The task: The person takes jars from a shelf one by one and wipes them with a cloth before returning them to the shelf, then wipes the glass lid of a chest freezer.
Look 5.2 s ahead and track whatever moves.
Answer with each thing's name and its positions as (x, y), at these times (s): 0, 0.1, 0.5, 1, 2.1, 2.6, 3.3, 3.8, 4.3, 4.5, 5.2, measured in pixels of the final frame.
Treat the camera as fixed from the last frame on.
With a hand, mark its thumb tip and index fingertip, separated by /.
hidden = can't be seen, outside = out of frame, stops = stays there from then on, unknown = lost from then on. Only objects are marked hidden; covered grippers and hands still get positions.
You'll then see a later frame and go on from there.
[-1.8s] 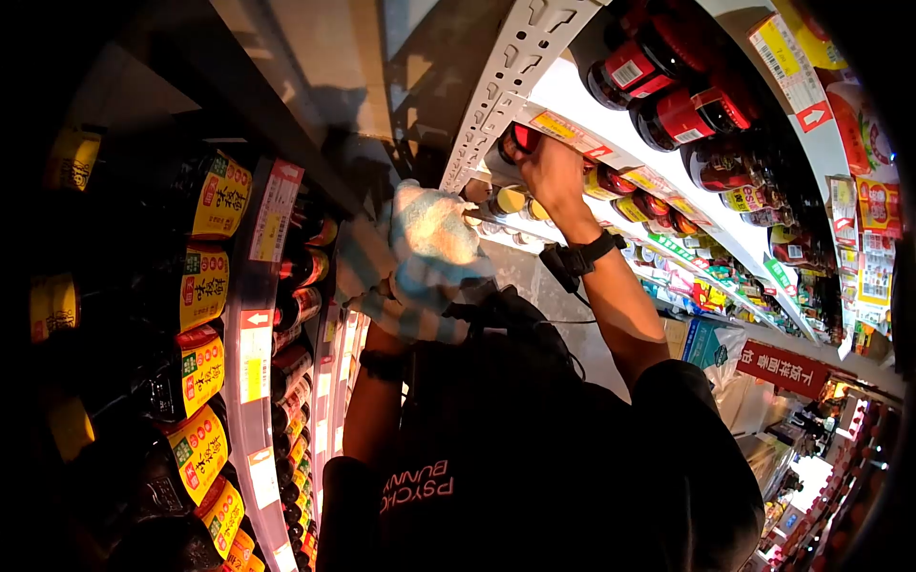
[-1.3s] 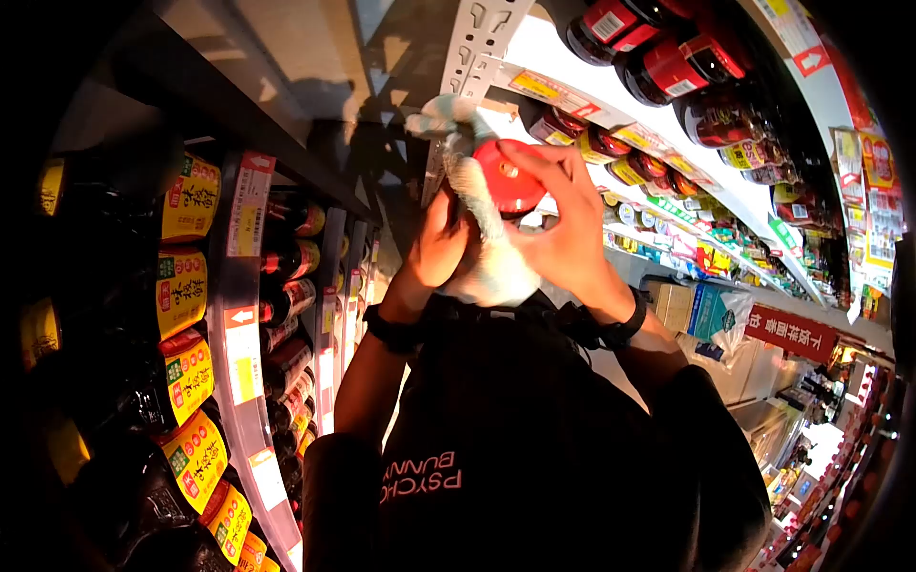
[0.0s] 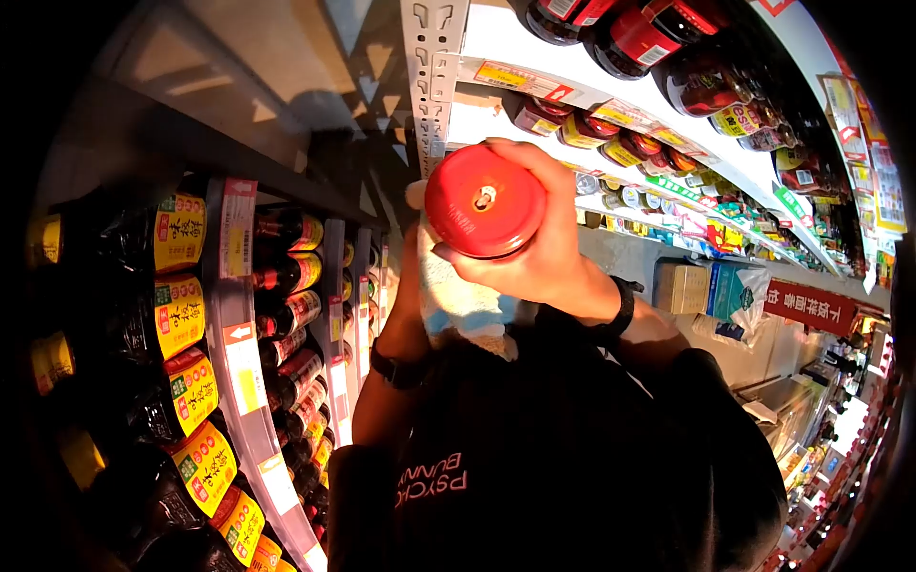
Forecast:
blue and white striped cloth: (465, 297) (458, 298) (431, 273) (419, 207) (433, 249) (442, 240) (428, 257) (411, 257) (410, 250) (405, 256) (465, 250)
round dark sauce jar with red lid and red label: (484, 207) (471, 220) (458, 196) (481, 250) (467, 188) (493, 154) (486, 110) (482, 104) (486, 102) (487, 103) (503, 99)
left hand: (426, 202)/(461, 183) (438, 210)/(455, 189) (417, 212)/(408, 184) (422, 268)/(375, 228) (399, 213)/(414, 212) (387, 203)/(395, 189) (374, 233)/(386, 220) (349, 237)/(371, 216) (343, 227)/(370, 203) (339, 231)/(367, 206) (459, 260)/(450, 223)
right hand: (440, 254)/(492, 141) (437, 263)/(474, 157) (430, 256)/(456, 113) (450, 294)/(432, 215) (458, 213)/(460, 116) (474, 180)/(494, 120) (476, 128)/(491, 80) (464, 95)/(483, 77) (489, 87)/(494, 65) (490, 87)/(494, 67) (520, 254)/(500, 216)

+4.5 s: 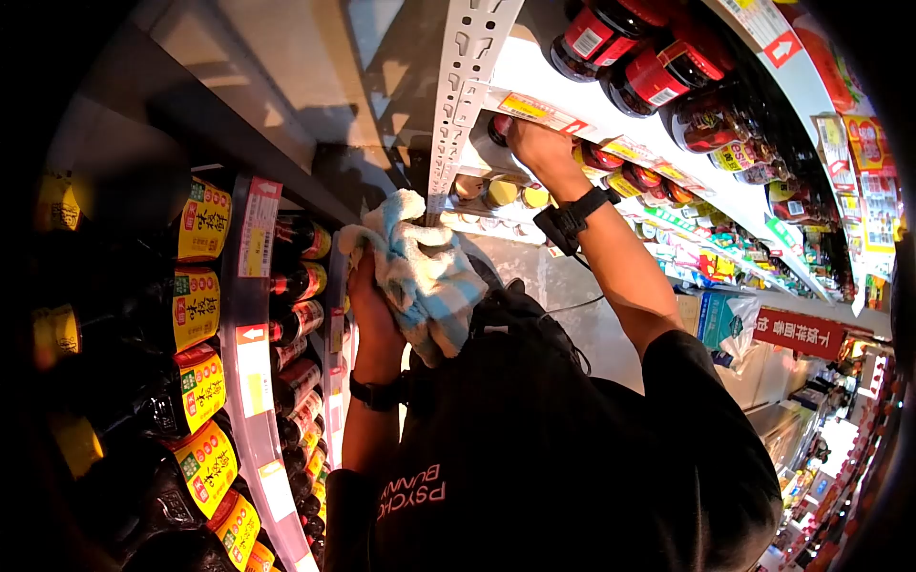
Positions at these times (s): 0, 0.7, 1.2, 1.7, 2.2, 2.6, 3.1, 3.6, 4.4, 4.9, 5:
blue and white striped cloth: (418, 272) (477, 270) (654, 350) (679, 349) (697, 336) (714, 347) (741, 327) (680, 355) (549, 332) (523, 330) (527, 332)
left hand: (357, 243)/(384, 221) (471, 279)/(464, 243) (651, 326)/(650, 318) (682, 359)/(678, 339) (693, 318)/(701, 303) (695, 313)/(701, 304) (721, 332)/(709, 325) (677, 339)/(671, 327) (513, 347)/(537, 327) (498, 350)/(520, 326) (504, 345)/(526, 321)
right hand: (507, 115)/(511, 96) (530, 276)/(512, 239) (675, 353)/(666, 339) (688, 364)/(688, 345) (705, 357)/(708, 349) (736, 340)/(731, 336) (740, 340)/(750, 318) (688, 369)/(684, 353) (591, 193)/(595, 155) (545, 146)/(540, 127) (546, 150)/(541, 125)

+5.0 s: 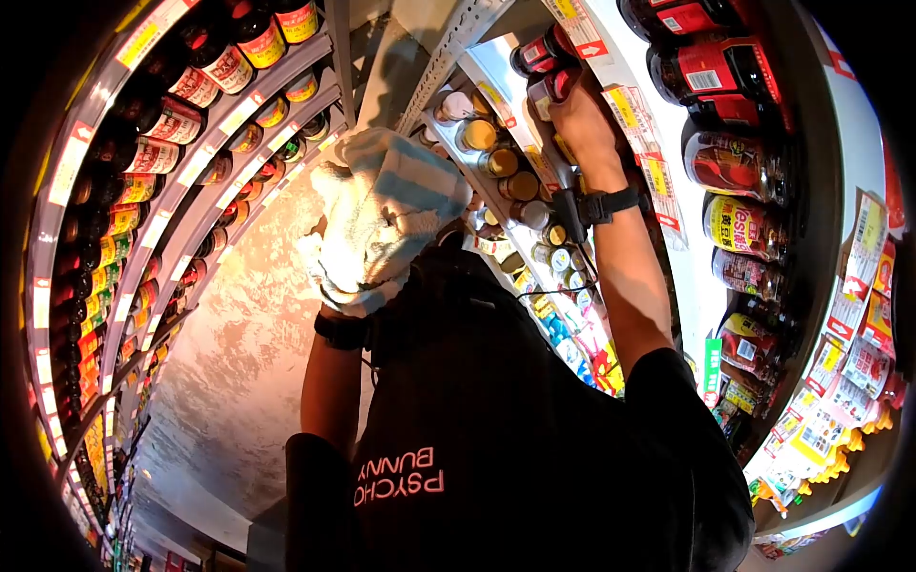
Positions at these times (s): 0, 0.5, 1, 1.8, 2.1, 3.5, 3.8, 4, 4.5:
blue and white striped cloth: (382, 214) (392, 197) (385, 243) (329, 274) (385, 328) (389, 289) (414, 215) (423, 187) (384, 206)
square red jar with red and yellow lid: (552, 92) (523, 142) (455, 274) (392, 300) (387, 306) (433, 238) (486, 177) (525, 142) (549, 96)
left hand: (348, 207)/(390, 202) (406, 215)/(425, 180) (458, 271)/(452, 188) (404, 293)/(372, 225) (418, 298)/(388, 247) (429, 238)/(436, 208) (479, 199)/(477, 161) (471, 190)/(465, 154) (419, 210)/(408, 158)
right hand: (551, 89)/(566, 70) (527, 169)/(551, 112) (477, 301)/(462, 183) (374, 350)/(402, 220) (386, 322)/(386, 288) (440, 255)/(430, 180) (491, 191)/(498, 134) (513, 166)/(551, 109) (537, 108)/(577, 68)

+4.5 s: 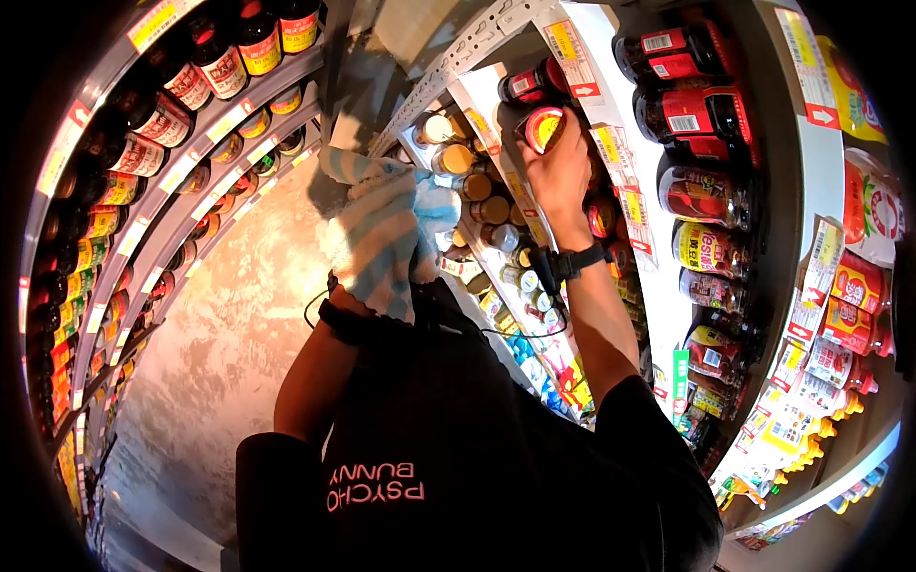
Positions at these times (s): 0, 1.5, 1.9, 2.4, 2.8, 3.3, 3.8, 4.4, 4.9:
blue and white striped cloth: (386, 229) (345, 261) (342, 269) (442, 252) (433, 232) (412, 238) (387, 310) (380, 281) (448, 257)
square red jar with red and yellow lid: (541, 130) (560, 137) stops
square red jar with red and yellow lid: hidden (562, 170) (559, 181) (562, 240) (497, 322) (501, 309) (506, 311) (518, 308) (542, 300)
left hand: (421, 235)/(411, 183) (352, 269)/(361, 259) (356, 270)/(364, 265) (476, 326)/(480, 296) (479, 286)/(488, 221) (441, 300)/(445, 253) (422, 344)/(444, 303) (429, 323)/(443, 287) (474, 303)/(485, 260)
right hand: (525, 140)/(566, 104) (546, 176)/(570, 166) (544, 194)/(591, 166) (546, 254)/(585, 176) (468, 338)/(498, 229) (471, 312)/(501, 228) (528, 363)/(530, 178) (550, 297)/(552, 168) (477, 334)/(532, 194)

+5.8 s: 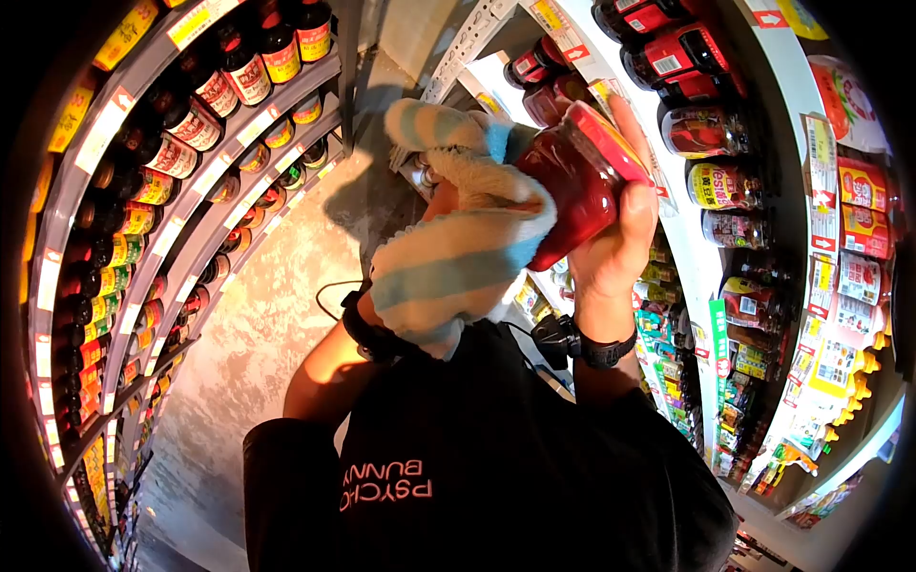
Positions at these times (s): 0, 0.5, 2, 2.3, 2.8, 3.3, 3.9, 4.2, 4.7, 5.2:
blue and white striped cloth: (458, 229) (464, 165) (396, 217) (393, 214) (403, 210) (403, 220) (399, 227) (390, 236) (439, 195) (444, 222)
square red jar with red and yellow lid: (575, 183) (568, 170) (578, 129) (580, 131) stops
square red jar with red and yellow lid: (606, 170) (606, 170) (606, 170) (606, 170) (606, 170) (606, 170) (596, 166) (592, 169) (607, 190) (608, 208)
left hand: (510, 238)/(513, 205) (527, 214)/(533, 193) (411, 208)/(407, 192) (416, 210)/(407, 183) (425, 194)/(425, 183) (426, 196)/(421, 184) (412, 202)/(415, 190) (410, 212)/(407, 197) (463, 198)/(464, 180) (482, 234)/(497, 217)
right hand: (629, 172)/(615, 100) (541, 171)/(565, 126) (551, 134)/(584, 119) (556, 133)/(588, 122) (567, 125)/(595, 128) (587, 133)/(608, 125) (590, 178)/(621, 160) (580, 187)/(615, 158) (556, 225)/(601, 174) (565, 252)/(615, 129)

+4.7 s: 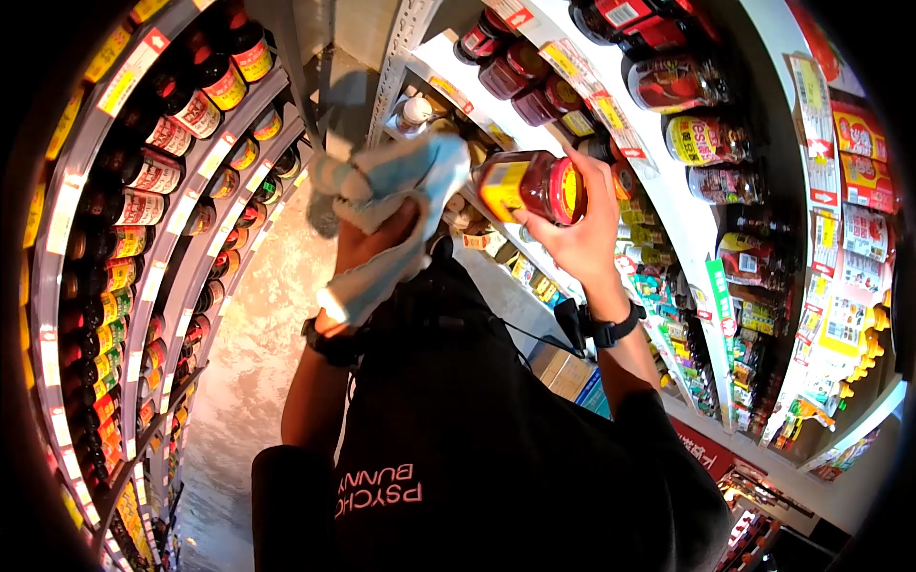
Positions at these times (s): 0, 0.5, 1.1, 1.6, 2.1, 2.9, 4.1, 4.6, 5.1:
blue and white striped cloth: (389, 200) (397, 230) (360, 180) (410, 278) (393, 261) (388, 202) (416, 270) (425, 246) (417, 269)
square red jar with red and yellow lid: (531, 189) (523, 208) (524, 214) (519, 193) (513, 182) (512, 189) (523, 198) (516, 216) (578, 149)
left hand: (413, 200)/(415, 178) (436, 237)/(455, 211) (473, 247)/(455, 172) (480, 247)/(461, 196) (454, 248)/(444, 200) (416, 259)/(438, 240) (453, 277)/(455, 245) (469, 273)/(457, 245) (438, 304)/(444, 289)
right hand: (522, 208)/(563, 145) (507, 260)/(558, 98) (496, 283)/(566, 111) (508, 256)/(590, 70) (468, 231)/(542, 91) (514, 255)/(519, 122) (503, 238)/(535, 138) (507, 253)/(532, 178) (558, 154)/(599, 142)

